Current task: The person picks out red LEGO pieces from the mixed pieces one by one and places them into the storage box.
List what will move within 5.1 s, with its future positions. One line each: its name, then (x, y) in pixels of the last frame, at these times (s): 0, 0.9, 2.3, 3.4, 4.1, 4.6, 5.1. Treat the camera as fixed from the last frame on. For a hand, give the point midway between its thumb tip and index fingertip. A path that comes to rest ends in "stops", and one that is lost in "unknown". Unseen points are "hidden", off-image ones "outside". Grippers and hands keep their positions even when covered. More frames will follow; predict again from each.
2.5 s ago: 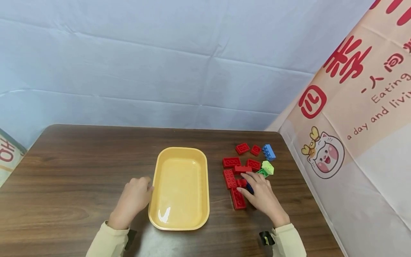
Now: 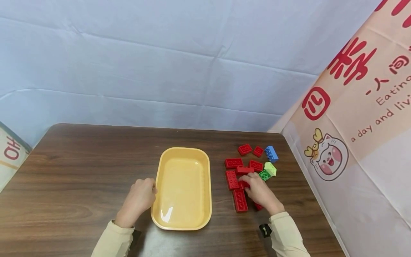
small square red brick: (244, 184) (251, 175) (203, 189) (193, 199) stops
right hand: (247, 185) (253, 176) (209, 190) (204, 198) (225, 189) (242, 191) (241, 202)

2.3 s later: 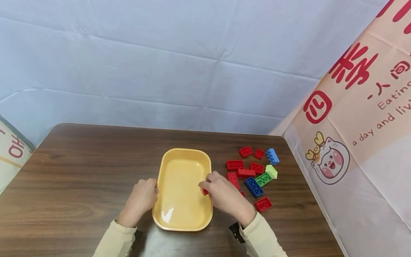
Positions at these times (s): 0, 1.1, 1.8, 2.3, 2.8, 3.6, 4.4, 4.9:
small square red brick: (205, 191) (194, 200) stops
long red brick: (242, 194) (242, 194) (242, 194) (242, 194) (240, 204) stops
right hand: (211, 191) (206, 199) (226, 191) (243, 193) (242, 204) stops

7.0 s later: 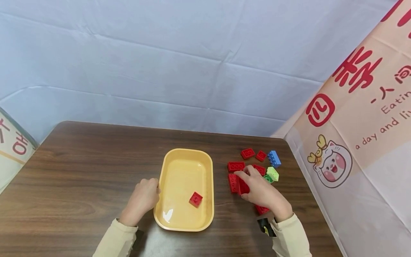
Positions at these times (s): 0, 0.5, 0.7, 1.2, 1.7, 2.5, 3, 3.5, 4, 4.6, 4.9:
long red brick: (243, 184) (230, 188) (223, 190) (214, 194) (207, 198) (200, 212) stops
right hand: (242, 185) (230, 188) (223, 190) (214, 196) (207, 202) (205, 203) (206, 203) (214, 198) (229, 188) (234, 188) (235, 188)

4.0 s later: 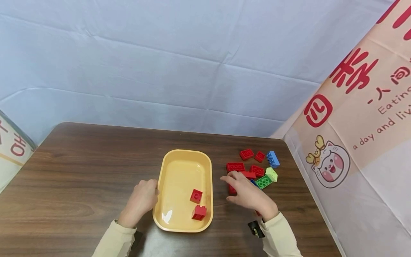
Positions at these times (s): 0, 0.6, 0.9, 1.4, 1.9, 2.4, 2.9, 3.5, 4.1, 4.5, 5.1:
long red brick: (232, 188) (232, 188) (233, 186) (233, 186) (232, 186) (231, 186) (232, 186) (232, 186) (234, 186) (237, 184) (240, 180)
right hand: (228, 189) (233, 189) (234, 189) (234, 188) (233, 187) (232, 187) (232, 186) (233, 186) (235, 186) (238, 185) (240, 180)

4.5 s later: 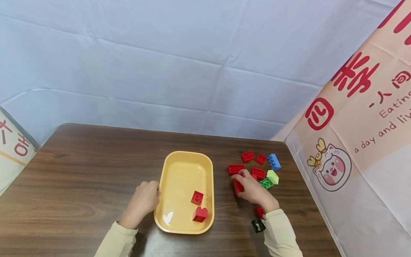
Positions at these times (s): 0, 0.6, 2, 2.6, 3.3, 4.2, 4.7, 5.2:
long red brick: (238, 186) (242, 182) (215, 178) (195, 184) (191, 183) (194, 177) stops
right hand: (239, 187) (242, 182) (214, 183) (196, 189) (196, 190) (203, 190) (217, 186) (231, 190)

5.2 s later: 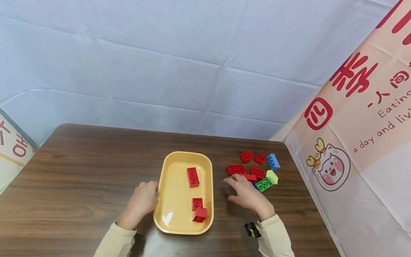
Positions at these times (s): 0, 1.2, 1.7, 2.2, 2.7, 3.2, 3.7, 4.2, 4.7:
medium red brick: hidden (260, 209) (260, 210) (260, 210) (260, 210) (259, 210) (258, 207) (260, 196) (258, 186)
right hand: (231, 190) (259, 208) (260, 209) (261, 211) (261, 211) (261, 211) (260, 208) (261, 197) (258, 186)

